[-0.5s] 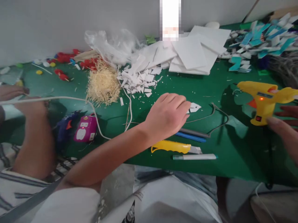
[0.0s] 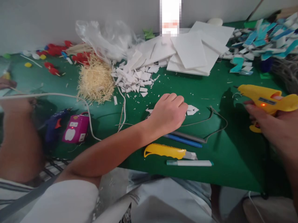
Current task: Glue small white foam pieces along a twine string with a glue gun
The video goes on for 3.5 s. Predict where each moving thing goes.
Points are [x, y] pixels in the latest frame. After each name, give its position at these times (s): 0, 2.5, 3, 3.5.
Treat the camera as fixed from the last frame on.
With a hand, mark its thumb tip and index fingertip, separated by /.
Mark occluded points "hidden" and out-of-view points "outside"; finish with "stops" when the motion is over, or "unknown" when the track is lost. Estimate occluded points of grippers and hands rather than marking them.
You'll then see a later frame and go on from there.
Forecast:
yellow hot glue gun: [265, 102] [249, 109] [244, 115] [247, 121]
short twine string: hidden [171, 110] [171, 110] [183, 108]
right hand: [242, 106]/[252, 110] [234, 118]/[237, 121] [218, 126]/[224, 126] [219, 125]/[220, 125]

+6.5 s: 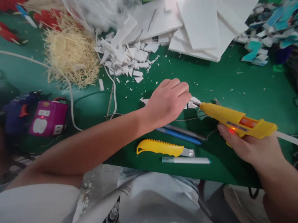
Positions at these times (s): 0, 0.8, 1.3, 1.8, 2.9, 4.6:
left hand: [185, 96]/[181, 103] [188, 99]/[182, 104] [189, 104]/[195, 96] [190, 103]/[192, 101] [191, 105]/[187, 104] [188, 102]/[189, 102]

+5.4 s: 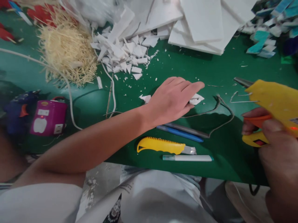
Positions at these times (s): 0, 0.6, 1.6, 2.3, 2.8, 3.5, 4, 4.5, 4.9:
yellow hot glue gun: [277, 107] [267, 113] [247, 110] hidden hidden [253, 110] [262, 109] [263, 111] [254, 108]
short twine string: hidden hidden [180, 100] [173, 102] [182, 101] [182, 101] [178, 102] [174, 104] [171, 104]
notched white foam piece: [145, 98] [145, 98] [145, 98] [145, 98] hidden hidden hidden [149, 105] [146, 102]
left hand: [188, 100]/[200, 89] [182, 102]/[194, 84] [148, 102]/[153, 80] [142, 104]/[152, 90] [163, 104]/[169, 87] [179, 105]/[177, 97] [186, 102]/[184, 96] [150, 106]/[151, 101] [141, 110]/[138, 112]
right hand: [261, 119]/[252, 121] [241, 121]/[236, 118] [224, 119]/[224, 115] unknown

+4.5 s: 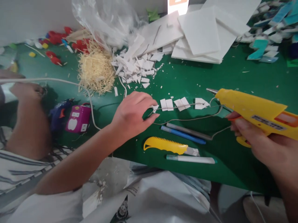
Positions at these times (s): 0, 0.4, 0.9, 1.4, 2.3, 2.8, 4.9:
yellow hot glue gun: [261, 113] [257, 111] [254, 111] [251, 112] [248, 112] [252, 112] [242, 114]
short twine string: [176, 107] [174, 107] [175, 106] [176, 103] [191, 104] stops
notched white foam piece: [155, 108] [152, 106] [154, 101] [151, 104] [151, 104] hidden hidden
left hand: [155, 109]/[156, 105] [148, 113]/[145, 114] [146, 100]/[148, 105] [145, 101]/[147, 106] [162, 102]/[161, 97] [184, 108]/[187, 93] [181, 106]/[183, 97]
right hand: [235, 120]/[233, 116] [231, 124]/[231, 116] [230, 117]/[233, 114] [230, 120]/[230, 114] [228, 120]/[230, 114] [228, 121]/[231, 113] [219, 122]/[218, 116]

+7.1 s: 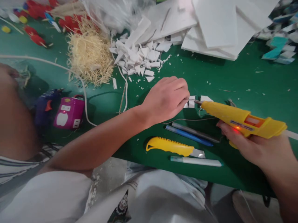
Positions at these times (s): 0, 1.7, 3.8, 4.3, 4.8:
left hand: [185, 95]/[182, 101] [184, 96]/[184, 102] [186, 102]/[203, 90] [185, 105]/[199, 88] [184, 102]/[199, 90]

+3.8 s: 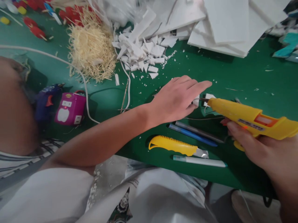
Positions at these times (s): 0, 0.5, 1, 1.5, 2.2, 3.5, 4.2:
yellow hot glue gun: [248, 118] [250, 119] [252, 120] [268, 119] [264, 120] [268, 117] [264, 118]
short twine string: [199, 98] [199, 98] [199, 98] [199, 98] [198, 99] [190, 100] [190, 100]
left hand: [191, 100]/[209, 88] [189, 103]/[205, 86] [189, 101]/[205, 88] [189, 101]/[205, 89] [203, 95]/[205, 95] [175, 75]/[185, 73] [167, 77]/[177, 74]

